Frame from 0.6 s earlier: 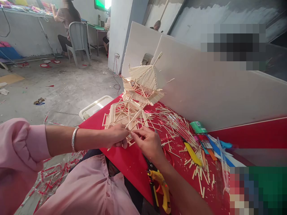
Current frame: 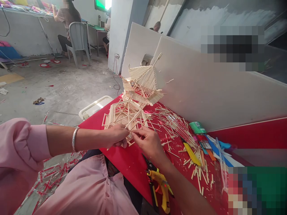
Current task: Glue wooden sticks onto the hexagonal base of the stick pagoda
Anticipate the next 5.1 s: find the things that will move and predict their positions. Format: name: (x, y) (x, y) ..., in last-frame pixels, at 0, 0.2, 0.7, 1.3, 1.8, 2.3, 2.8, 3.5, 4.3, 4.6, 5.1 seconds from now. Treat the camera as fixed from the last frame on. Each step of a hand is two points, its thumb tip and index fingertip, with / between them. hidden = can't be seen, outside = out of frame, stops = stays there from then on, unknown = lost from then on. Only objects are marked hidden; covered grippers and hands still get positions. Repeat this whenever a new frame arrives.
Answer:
yellow hot glue gun: (161, 181) (161, 181) (161, 181) (161, 181) (161, 181) (161, 181) (161, 181) (175, 188) (166, 138) (162, 135) (160, 134)
right hand: (133, 133)/(130, 133) (133, 133)/(130, 133) (132, 133)/(129, 135) (134, 138)/(128, 131) (134, 137)/(129, 132) (160, 148)/(157, 147) (169, 196)/(173, 199) (168, 196)/(167, 195) (151, 144)/(161, 139) (151, 142)/(158, 137) (151, 142)/(158, 137)

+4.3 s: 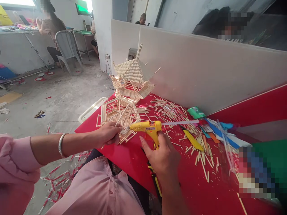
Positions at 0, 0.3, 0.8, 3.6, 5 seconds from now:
yellow hot glue gun: (150, 128) (146, 126) (146, 126) (186, 167) (186, 167)
long wooden stick: (112, 131) (112, 131) (113, 131) (131, 151) (131, 151)
left hand: (120, 129)/(120, 131) (121, 129)/(121, 131) (121, 129)/(121, 131) (154, 148)/(154, 150) (116, 130)/(120, 127)

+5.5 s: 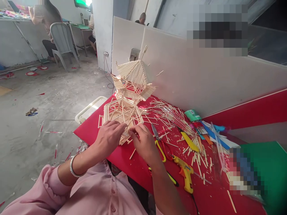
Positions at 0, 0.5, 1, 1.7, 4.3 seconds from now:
short wooden stick: (127, 129) (127, 128) (127, 129) (129, 136) hidden
left hand: (124, 128)/(126, 129) (125, 128)/(124, 134) (125, 129)/(125, 134) (126, 137)/(129, 140) (120, 126)/(117, 120)
right hand: (129, 130)/(129, 133) (129, 130)/(129, 133) (128, 131)/(128, 132) (132, 137)/(130, 138) (128, 151)/(125, 151)

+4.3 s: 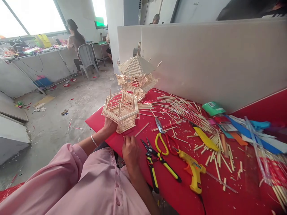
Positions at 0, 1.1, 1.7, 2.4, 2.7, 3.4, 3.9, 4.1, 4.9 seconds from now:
black and yellow pliers: (153, 158) (148, 151) (154, 155) (142, 149) (141, 147) (138, 147) stops
short wooden stick: hidden (139, 146) (137, 136) (140, 133) (140, 134) (138, 132) (138, 133) (137, 134) (136, 131)
left hand: (122, 117)/(120, 112) (142, 144)/(139, 149) (137, 134)/(136, 141) (140, 132)/(139, 138) (141, 133)/(138, 139) (140, 131)/(136, 139) (143, 134)/(138, 139) (142, 135)/(134, 139) (139, 128)/(134, 137)
right hand: (127, 139)/(125, 139) (145, 156)/(152, 147) (160, 162)/(150, 158) (142, 167)/(143, 146) (139, 165)/(140, 147) (134, 166)/(137, 151) (137, 168)/(142, 150) (138, 167)/(145, 147) (139, 168)/(141, 152)

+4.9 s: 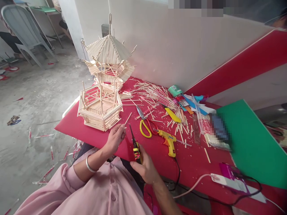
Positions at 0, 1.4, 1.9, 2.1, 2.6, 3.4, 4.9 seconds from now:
black and yellow pliers: (136, 150) (135, 140) stops
scissors with red and yellow handles: (143, 120) (142, 113) (160, 99) (147, 124) (136, 138) (135, 148) (126, 153)
short wooden stick: (124, 127) (127, 128) (129, 126) (131, 123) (130, 126) (131, 135) (121, 133)
left hand: (127, 123)/(123, 133) (129, 128)/(128, 130) (130, 125)/(128, 128) (131, 122)/(130, 124) (132, 125)/(130, 126) (134, 135)/(131, 137) (122, 133)/(121, 143)
right hand: (133, 160)/(132, 144) (142, 115)/(146, 111) (156, 110)/(151, 102) (145, 134)/(141, 124) (134, 141)/(136, 130) (133, 149)/(133, 141) (125, 159)/(123, 148)

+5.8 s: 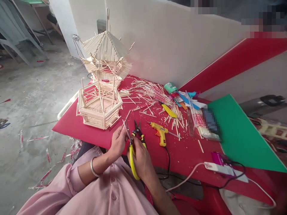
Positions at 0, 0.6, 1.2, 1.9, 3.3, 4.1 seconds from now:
scissors with red and yellow handles: (131, 142) (133, 147) (135, 108) (129, 102) stops
short wooden stick: (125, 127) (131, 129) (122, 132) (101, 120) (103, 112) (103, 112)
left hand: (128, 126)/(126, 135) (131, 127)/(129, 138) (124, 131)/(123, 138) (99, 117)/(100, 132) (98, 116)/(104, 116) (98, 115)/(103, 116)
right hand: (131, 147)/(128, 138) (128, 148)/(125, 143) (135, 109)/(137, 106) (104, 119)/(104, 123) (104, 111)/(105, 114) (105, 111)/(106, 115)

